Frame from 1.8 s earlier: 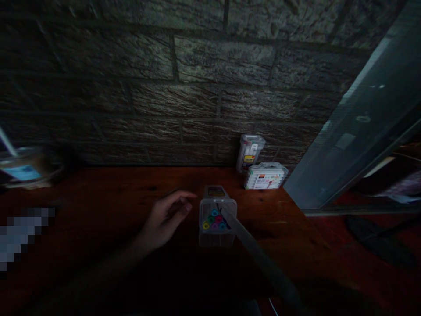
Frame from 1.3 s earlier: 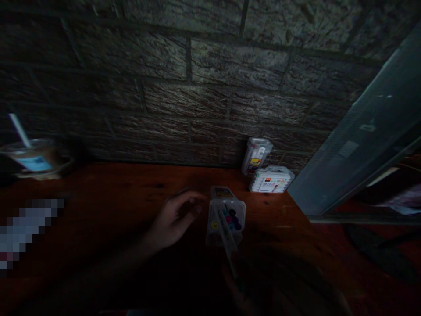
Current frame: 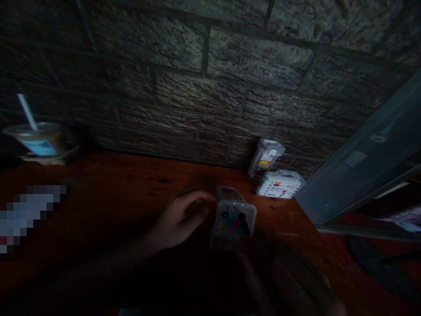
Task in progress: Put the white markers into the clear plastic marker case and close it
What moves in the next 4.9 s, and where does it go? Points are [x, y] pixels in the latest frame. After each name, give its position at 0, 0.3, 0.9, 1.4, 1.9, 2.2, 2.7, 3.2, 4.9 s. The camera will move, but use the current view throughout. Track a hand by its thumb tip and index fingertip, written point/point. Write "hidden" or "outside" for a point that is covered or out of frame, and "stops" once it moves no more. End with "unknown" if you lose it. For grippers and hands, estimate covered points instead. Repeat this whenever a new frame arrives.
clear plastic marker case: [233, 218] [233, 218] [232, 220] [236, 228] [237, 228] [236, 224] [235, 216] [231, 213] [208, 212]
left hand: [208, 207]/[215, 204] [207, 206]/[214, 202] [222, 221]/[227, 187] [224, 220]/[229, 195] [221, 217]/[225, 194] [218, 213]/[222, 191] [216, 213]/[220, 189] [220, 218]/[221, 198] unknown
right hand: [261, 268]/[237, 255] [277, 188]/[274, 200] [255, 212]/[247, 215] [256, 262]/[244, 251] [278, 278]/[254, 262] [272, 275]/[253, 257] [269, 241]/[258, 223] [249, 204]/[241, 199] [221, 196]/[219, 171]

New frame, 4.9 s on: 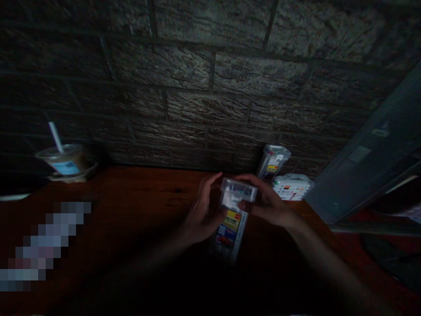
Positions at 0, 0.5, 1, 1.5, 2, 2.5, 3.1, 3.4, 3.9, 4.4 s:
clear plastic marker case: [231, 219] [234, 224] [233, 221] [237, 225] [242, 221] stops
right hand: [239, 203]/[234, 180] [240, 210]/[237, 183] [237, 212]/[239, 182] [236, 215]/[240, 189] [243, 215]/[244, 193] [246, 219]/[246, 200] [251, 225]/[246, 195] [244, 224]/[245, 196] [241, 226]/[246, 192] [235, 229]/[244, 193]

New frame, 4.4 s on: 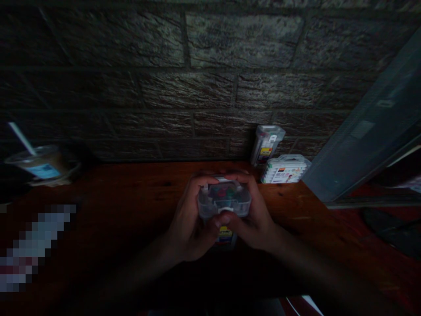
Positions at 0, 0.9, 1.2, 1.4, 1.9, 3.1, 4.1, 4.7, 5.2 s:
left hand: [227, 215]/[220, 184] [222, 219]/[219, 184] [222, 213]/[219, 190] [225, 214]/[222, 192] [224, 223]/[220, 188] [227, 219]/[220, 193] [226, 220]/[221, 196] [224, 226]/[219, 191] [221, 228]/[216, 184]
right hand: [217, 221]/[225, 180] [221, 223]/[222, 179] [220, 217]/[224, 184] [223, 214]/[223, 188] [216, 229]/[227, 179] [221, 223]/[225, 185] [222, 225]/[226, 185] [216, 233]/[225, 181] [218, 233]/[223, 176]

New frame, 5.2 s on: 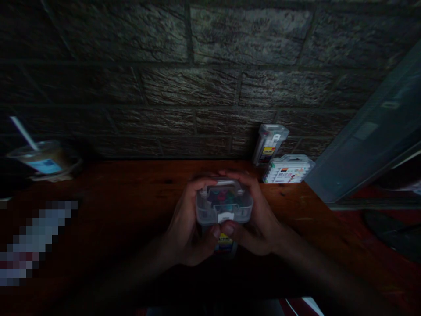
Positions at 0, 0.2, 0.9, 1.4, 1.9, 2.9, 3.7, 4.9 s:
clear plastic marker case: [224, 216] [224, 215] [226, 207] [207, 186] [210, 179] [212, 177] [211, 176] [212, 170]
left hand: [223, 228]/[218, 182] [223, 227]/[207, 170] [230, 215]/[226, 187] [208, 179]/[208, 176] [202, 172]/[216, 175] [200, 174]/[211, 171] [210, 183]/[214, 177] [203, 178]/[211, 169]
right hand: [220, 233]/[226, 175] [227, 230]/[227, 172] [231, 195]/[239, 160] [220, 188]/[217, 175] [223, 184]/[214, 176] [216, 197]/[215, 170] [213, 197]/[217, 173] [223, 184]/[220, 166]

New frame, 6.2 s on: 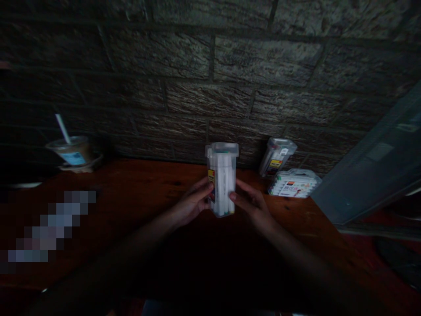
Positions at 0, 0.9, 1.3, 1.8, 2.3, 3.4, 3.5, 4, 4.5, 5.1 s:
clear plastic marker case: [222, 179] [219, 184] [222, 182] [222, 182] [223, 181] [226, 184] [225, 186] [228, 188] stops
left hand: [214, 185]/[221, 181] [222, 194]/[220, 180] [224, 199]/[220, 182] [224, 200]/[220, 182] [224, 200]/[220, 182] [227, 203]/[223, 185] [227, 199]/[223, 185] [226, 176]/[231, 180] [222, 173]/[231, 181] [222, 173]/[230, 182]
right hand: [229, 195]/[226, 177] [223, 201]/[221, 179] [224, 204]/[225, 182] [223, 203]/[225, 181] [224, 203]/[226, 180] [234, 201]/[236, 169] [234, 196]/[232, 172] [237, 179]/[228, 179] [240, 176]/[228, 177] [240, 175]/[228, 178]

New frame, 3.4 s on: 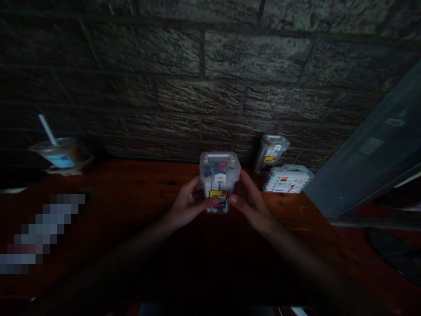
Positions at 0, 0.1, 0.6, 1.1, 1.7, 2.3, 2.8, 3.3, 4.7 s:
left hand: [221, 201]/[216, 183] [220, 197]/[217, 183] [219, 174]/[225, 178] [215, 171]/[225, 179] stops
right hand: [227, 199]/[228, 167] [226, 194]/[225, 170] [230, 176]/[222, 177] [234, 173]/[222, 175] stops

